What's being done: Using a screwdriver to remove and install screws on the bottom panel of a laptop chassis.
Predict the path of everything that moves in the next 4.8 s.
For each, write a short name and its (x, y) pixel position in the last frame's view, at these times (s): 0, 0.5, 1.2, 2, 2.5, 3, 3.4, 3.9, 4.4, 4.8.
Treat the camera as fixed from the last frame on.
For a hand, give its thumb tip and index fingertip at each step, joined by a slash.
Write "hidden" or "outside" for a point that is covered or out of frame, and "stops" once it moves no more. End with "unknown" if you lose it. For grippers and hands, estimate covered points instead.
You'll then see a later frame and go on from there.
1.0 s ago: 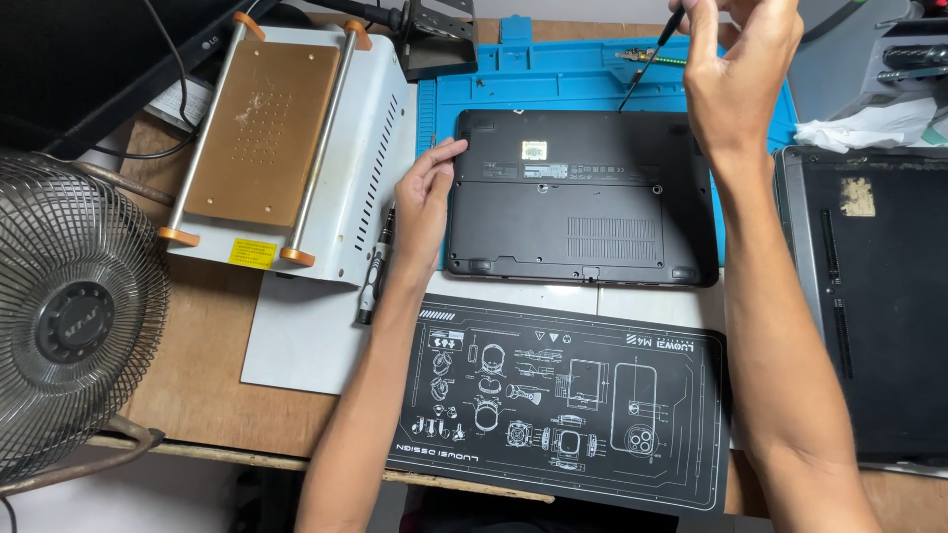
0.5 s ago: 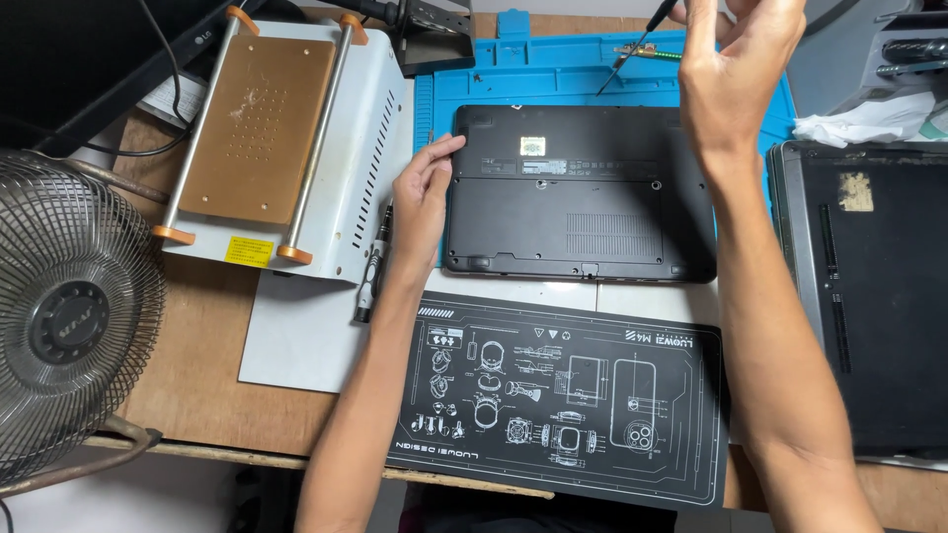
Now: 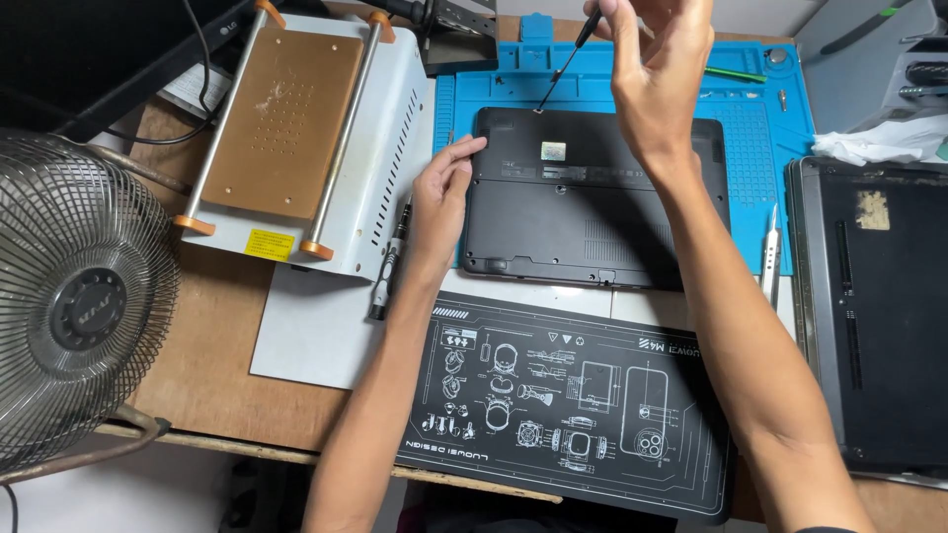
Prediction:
black precision screwdriver with blue cap: (579, 41) (563, 42) (567, 31) (571, 28) (573, 33) (569, 36) (569, 36) (567, 39) (663, 129) (740, 228)
right hand: outside (559, 7)/outside outside outside outside outside outside (565, 6)/outside (651, 104)/(689, 89) (750, 225)/(770, 198)

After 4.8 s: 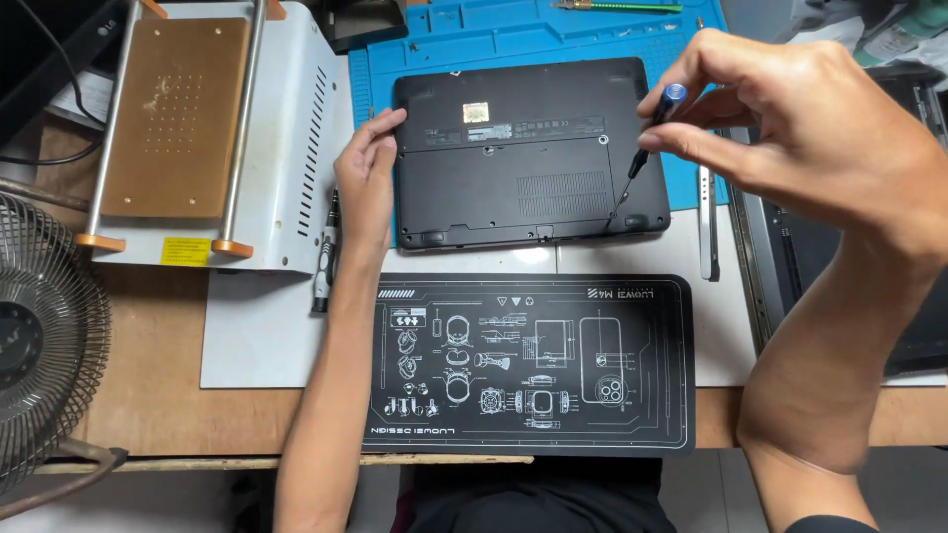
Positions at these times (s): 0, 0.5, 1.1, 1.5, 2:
black precision screwdriver with blue cap: (641, 155) (662, 145) (524, 170) (517, 183) (533, 183)
right hand: (650, 150)/(665, 119) (679, 134)/(700, 105) (537, 163)/(531, 142) (521, 183)/(518, 163) (535, 180)/(529, 167)

